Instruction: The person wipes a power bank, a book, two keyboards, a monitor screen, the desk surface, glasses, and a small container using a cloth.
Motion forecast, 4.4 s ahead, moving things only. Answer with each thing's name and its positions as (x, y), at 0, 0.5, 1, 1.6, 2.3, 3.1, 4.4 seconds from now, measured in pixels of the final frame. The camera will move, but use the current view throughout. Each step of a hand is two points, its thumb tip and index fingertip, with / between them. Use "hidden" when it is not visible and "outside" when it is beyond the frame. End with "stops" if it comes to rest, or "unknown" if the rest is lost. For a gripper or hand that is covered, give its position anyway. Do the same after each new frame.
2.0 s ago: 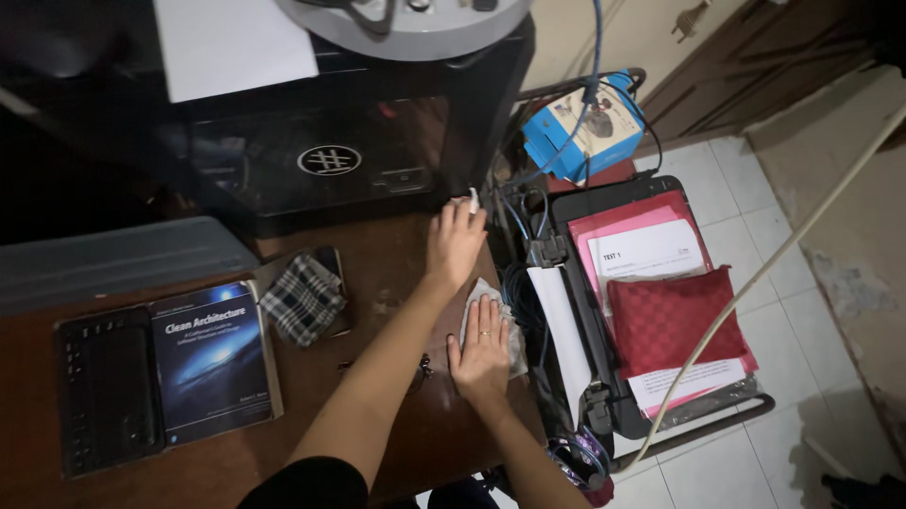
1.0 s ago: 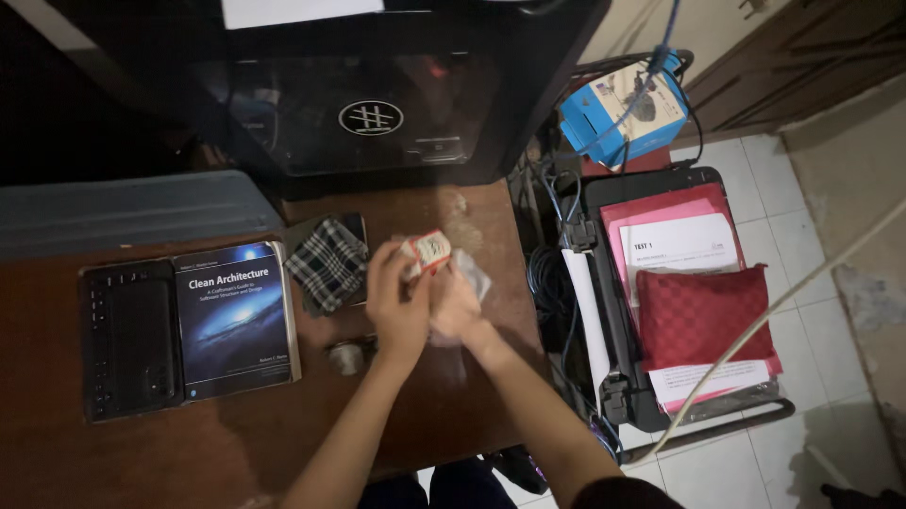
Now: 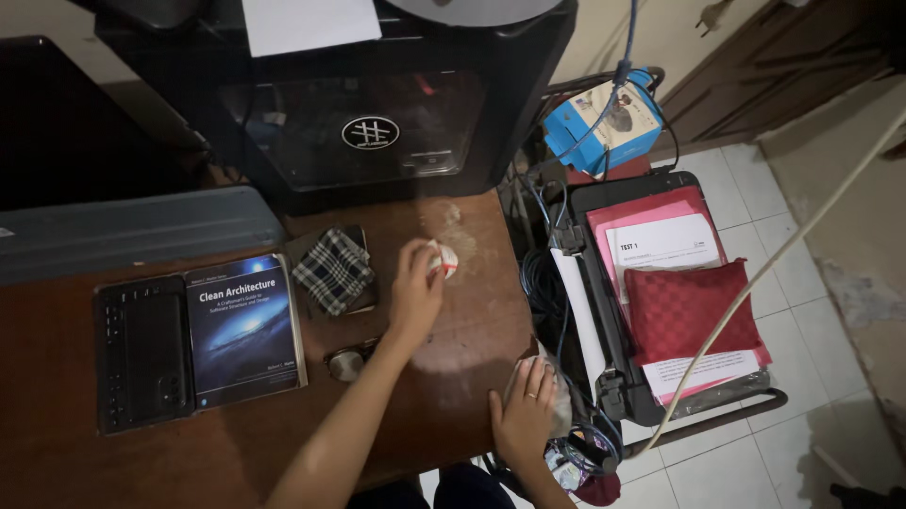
white wiping cloth: (545, 392) (539, 394) (501, 314) (488, 394) (493, 405) (495, 409) (532, 379)
small red and white carton: (440, 260) (463, 205) stops
dark-framed glasses: (362, 359) (362, 359) (362, 359) (388, 353) (463, 307) (457, 293) (457, 293)
notebook and plaid cloth stack: (334, 271) (334, 271) (334, 271) (334, 271) (334, 271) (353, 270) (403, 230)
left hand: (443, 269)/(437, 252) (460, 222)/(472, 204) (444, 284)/(441, 260) (380, 356)/(386, 338) (441, 325)/(450, 297) (363, 270)/(304, 252) (394, 332)/(373, 310)
right hand: (494, 392)/(529, 360) (490, 394)/(526, 362) (458, 334)/(482, 292) (460, 434)/(465, 387) (463, 443)/(469, 398) (465, 443)/(471, 399) (479, 390)/(499, 363)

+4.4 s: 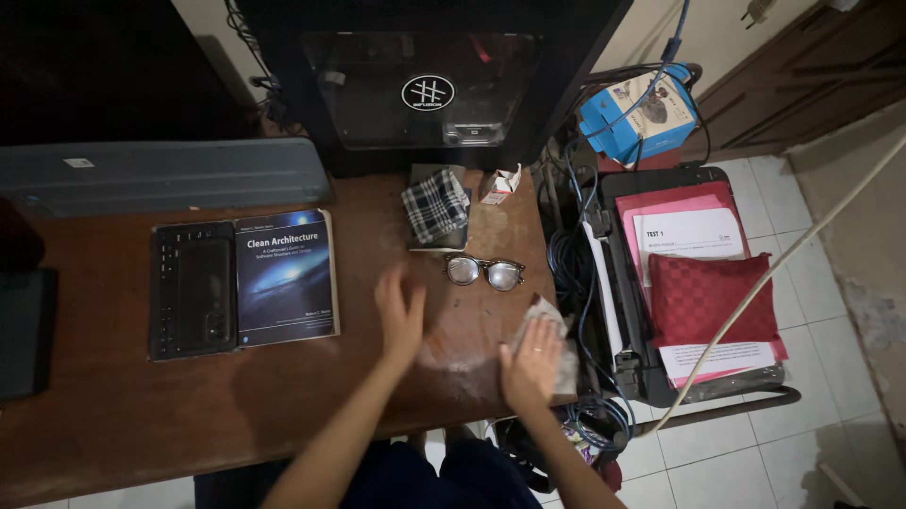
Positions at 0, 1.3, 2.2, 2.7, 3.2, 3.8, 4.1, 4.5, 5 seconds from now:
white wiping cloth: (548, 344) (510, 375) (361, 355) (216, 398) (111, 403) (60, 413) (132, 424) (281, 410) (510, 346)
left hand: (419, 288)/(400, 266) (372, 367)/(354, 332) (283, 389)/(248, 368) (121, 413)/(117, 402) outside outside/(1, 462) outside/(5, 465) outside (152, 394)/(123, 385)
right hand: (495, 351)/(517, 327) (462, 386)/(496, 368) (358, 398)/(356, 356) (236, 453)/(193, 429) (129, 464)/(83, 439) (80, 461)/(37, 455) (183, 456)/(118, 461) (321, 446)/(276, 438) (510, 367)/(492, 341)

